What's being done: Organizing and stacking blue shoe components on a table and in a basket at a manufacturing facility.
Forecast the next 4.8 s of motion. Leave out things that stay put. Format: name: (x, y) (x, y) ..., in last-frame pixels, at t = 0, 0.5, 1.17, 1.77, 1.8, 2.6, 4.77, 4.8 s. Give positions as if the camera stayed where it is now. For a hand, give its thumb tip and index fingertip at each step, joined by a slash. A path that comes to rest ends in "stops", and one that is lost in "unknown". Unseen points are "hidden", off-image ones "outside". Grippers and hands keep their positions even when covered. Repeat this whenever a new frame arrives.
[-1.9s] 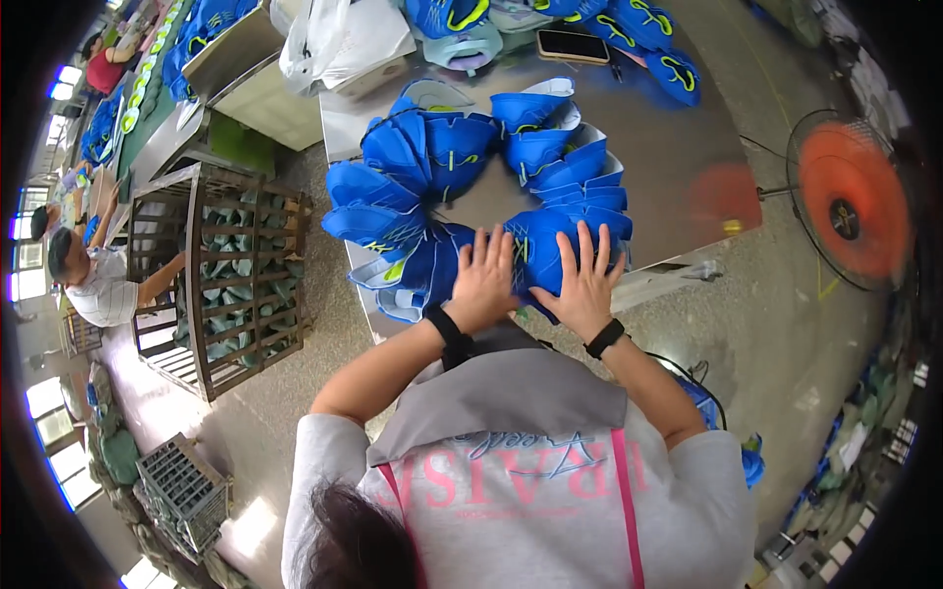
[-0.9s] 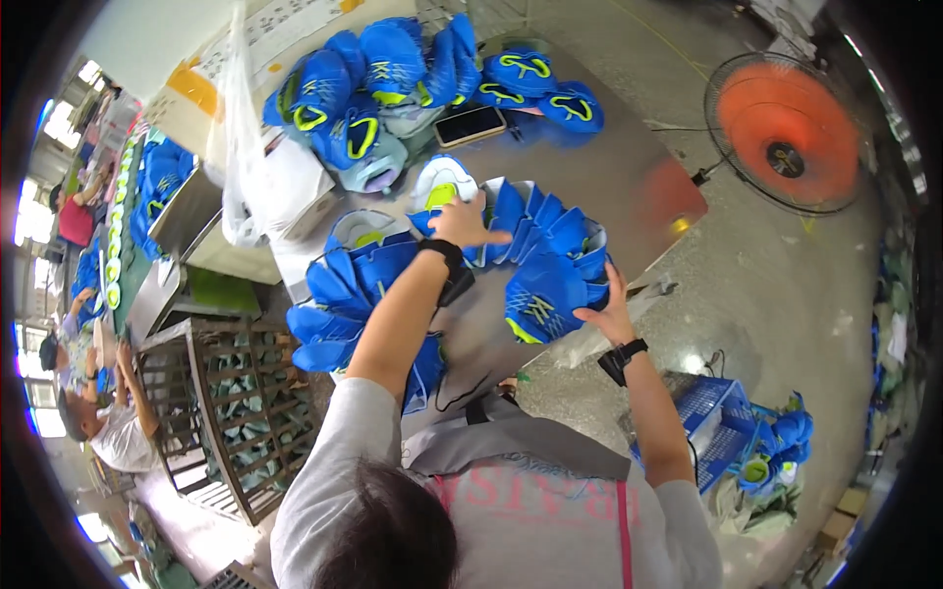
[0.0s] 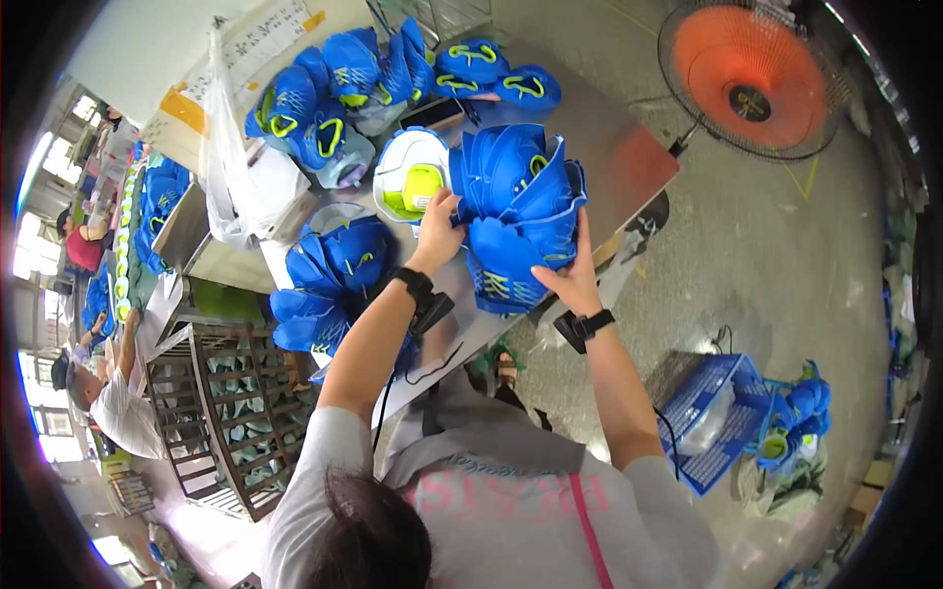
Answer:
stack of blue shoe uppers: (508, 199) (276, 305) (182, 413) (155, 263) (154, 258) (150, 163) hidden hidden
left hand: (463, 229)/(463, 202) (276, 319)/(251, 304) (194, 431)/(177, 426) (163, 286)/(150, 275) (161, 281)/(148, 269) (145, 173)/(144, 158) (245, 400)/(267, 415) (281, 406)/(308, 418)
right hand: (536, 268)/(579, 205) (354, 392)/(340, 349) (230, 450)/(203, 404) (171, 301)/(177, 249) (169, 294)/(175, 243) (141, 162)/(159, 136) (360, 411)/(372, 407) (380, 413)/(392, 409)

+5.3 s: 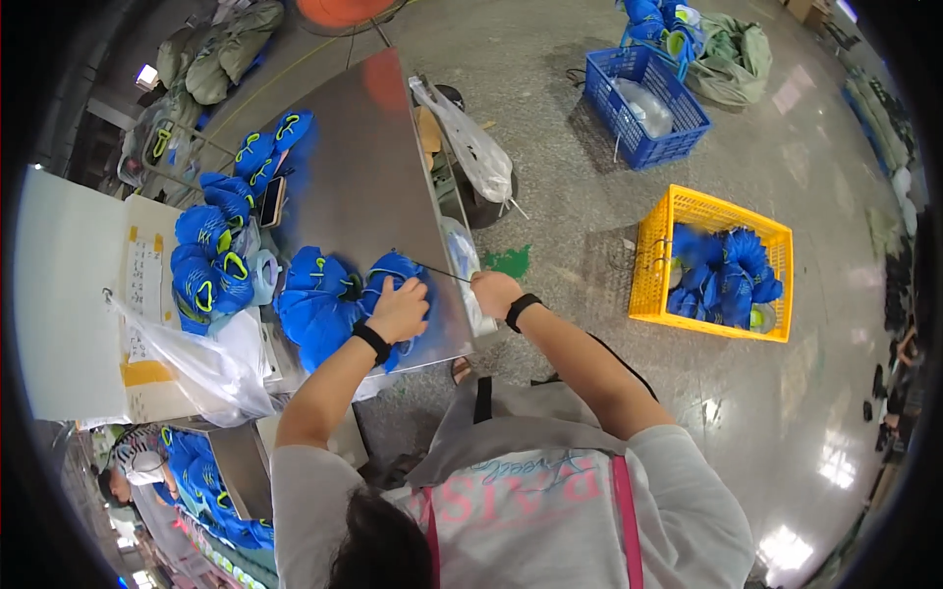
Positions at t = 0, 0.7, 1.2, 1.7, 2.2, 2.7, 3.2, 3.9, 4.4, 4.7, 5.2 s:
bundle of blue shoe uppers: (741, 268) (741, 268) (741, 268) (745, 263) (745, 268) (763, 255) (672, 188) (572, 247) (455, 97) (393, 69) (340, 40)
black tie cord: hidden hidden hidden hidden hidden hidden hidden hidden (428, 61) (361, 38) (281, 29)
left hand: (423, 325)/(419, 313) (523, 266)/(519, 263) (609, 310)/(606, 309) (608, 405)/(602, 396) (650, 429)/(638, 426) (664, 416)/(652, 412) (649, 298)/(619, 291) (589, 238)/(547, 189) (413, 78)/(415, 73) (357, 42)/(359, 45) (279, 36)/(285, 28)
right hand: (480, 293)/(478, 289) (670, 343)/(667, 343) (741, 300)/(740, 299) (738, 284)/(740, 273) (754, 302)/(751, 298) (791, 213)/(786, 214) (789, 175)/(778, 173) (641, 136)/(629, 151) outside (531, 98)/(502, 104) (358, 43)/(347, 79)

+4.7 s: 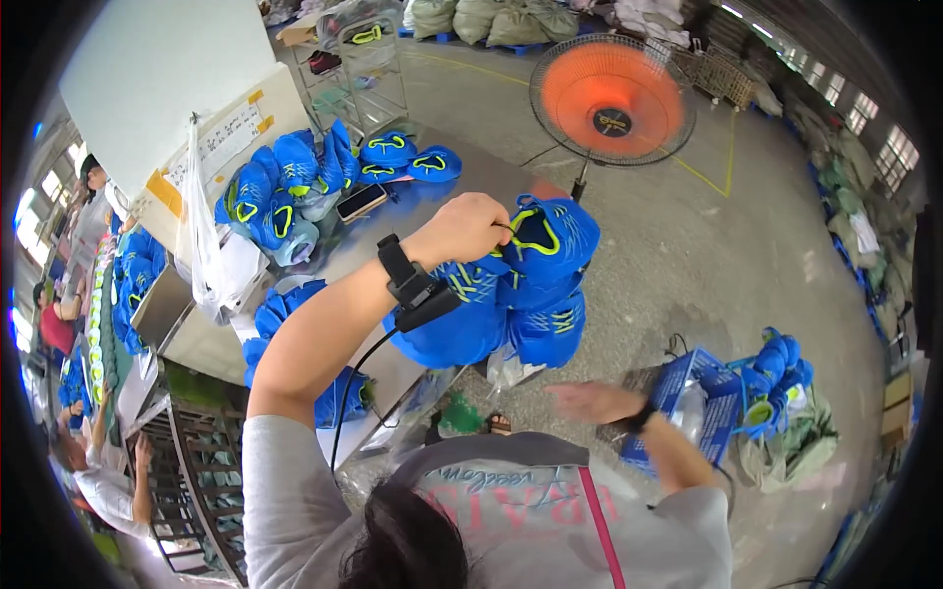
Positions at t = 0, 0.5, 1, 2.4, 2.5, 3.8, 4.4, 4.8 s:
bundle of blue shoe uppers: (494, 294) (508, 198) (426, 240) (401, 222) (402, 229) (394, 237) stops
black tie cord: (510, 231) (454, 145) hidden hidden hidden hidden hidden hidden
left hand: (499, 235)/(503, 234) (440, 155)/(460, 145) (435, 311)/(436, 306) (407, 264)/(402, 243) (403, 276)/(398, 251) (409, 350)/(415, 323) (366, 296)/(376, 291) (429, 211)/(432, 191)
right hand: (563, 416)/(548, 388) (526, 207)/(495, 213) (461, 299)/(461, 266) (413, 283)/(407, 268) (409, 289)/(400, 279) (471, 290)/(448, 272) (494, 291)/(473, 283) (437, 217)/(433, 187)

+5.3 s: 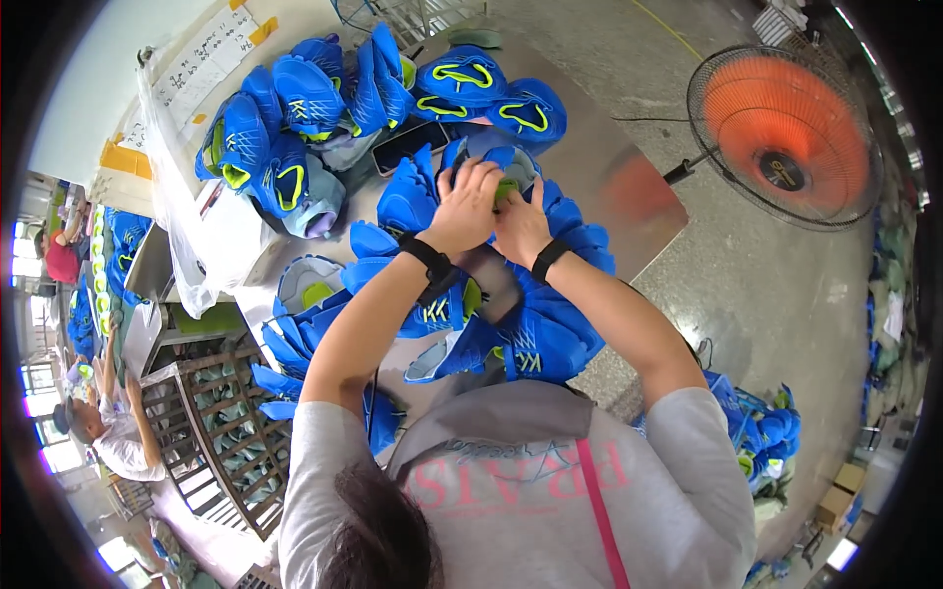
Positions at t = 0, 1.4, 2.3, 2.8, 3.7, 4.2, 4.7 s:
bundle of blue shoe uppers: (442, 236) (422, 228) (427, 227) (405, 241) (426, 244) (421, 232) (410, 236)
black tie cord: hidden (434, 219) (496, 247) (456, 254) (463, 259) (467, 262) (488, 257)
left hand: (490, 207)/(499, 174) (417, 239)/(423, 227) (478, 239)/(481, 248) (422, 249)/(421, 262) (502, 267)/(498, 276) (453, 249)/(455, 257) (491, 274)/(477, 264)
right hand: (494, 227)/(492, 211) (466, 237)/(469, 235) (528, 273)/(527, 258) (520, 277)/(515, 266) (521, 282)/(512, 252) (494, 282)/(503, 257) (496, 263)/(499, 251)

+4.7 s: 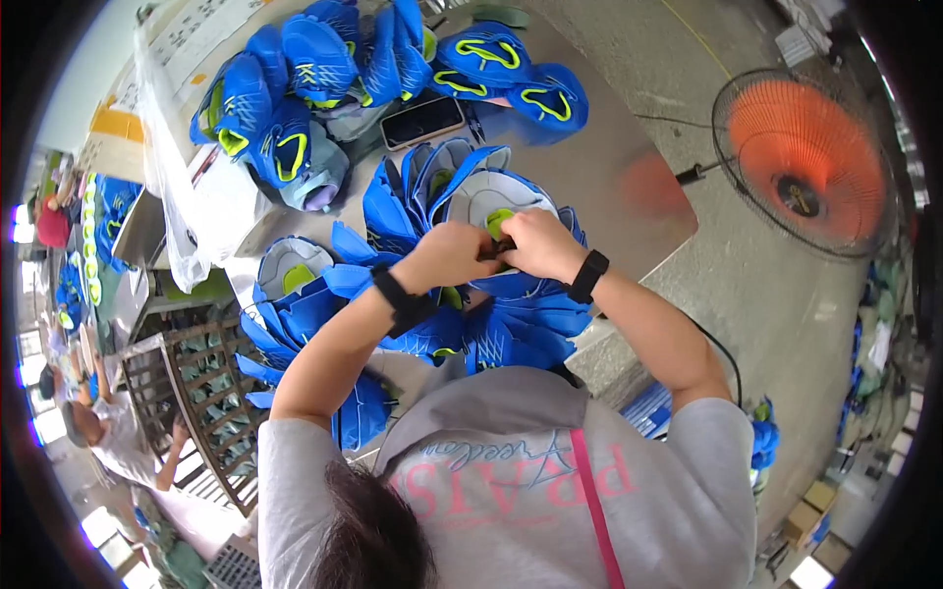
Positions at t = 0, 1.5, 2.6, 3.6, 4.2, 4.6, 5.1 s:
bundle of blue shoe uppers: (420, 221) (382, 252) (382, 252) (363, 282) (342, 312) (337, 298) (350, 274)
black tie cord: (498, 247) (490, 187) hidden hidden (477, 337) hidden hidden
left hand: (500, 266)/(485, 254) (513, 229)/(513, 225) (516, 122)/(512, 97) (490, 315)/(490, 267) (421, 333)/(445, 325) (404, 345)/(400, 311) (413, 328)/(352, 320)
right hand: (506, 254)/(510, 242) (520, 171)/(516, 164) (579, 166)/(573, 181) (556, 285)/(572, 247) (496, 349)/(507, 339) (514, 351)/(506, 340) (370, 183)/(394, 158)

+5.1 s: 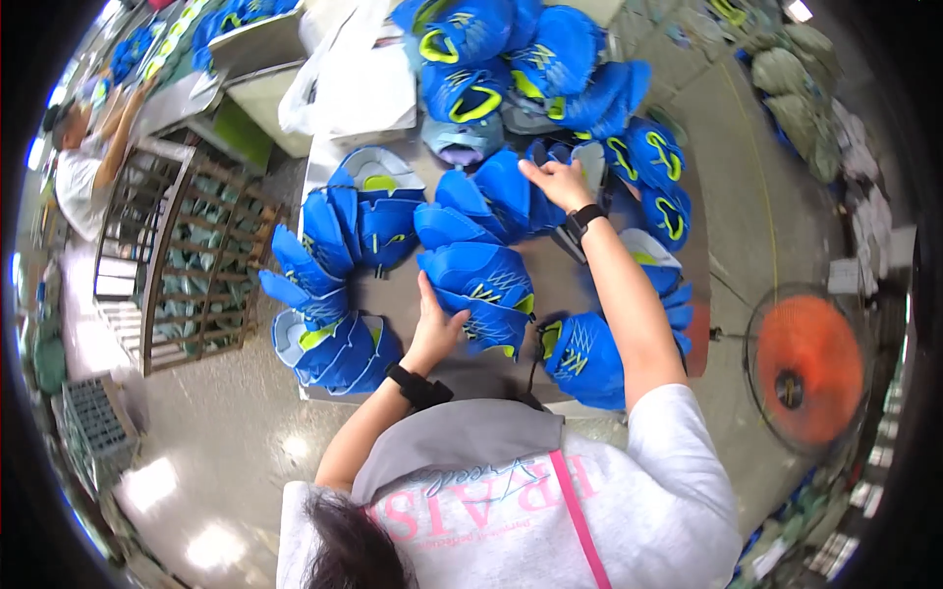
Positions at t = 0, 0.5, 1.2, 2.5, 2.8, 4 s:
bundle of blue shoe uppers: (479, 236) (482, 220) (142, 437) (124, 116) (142, 54) outside
left hand: (462, 314)/(416, 272) (464, 306)/(426, 218) (195, 461)/(175, 387) (136, 185)/(150, 154) (148, 92)/(164, 77) outside
right hand: (520, 176)/(544, 171) (557, 198)/(569, 182) (168, 421)/(169, 397) (131, 116)/(144, 99) (148, 23)/(160, 6) outside

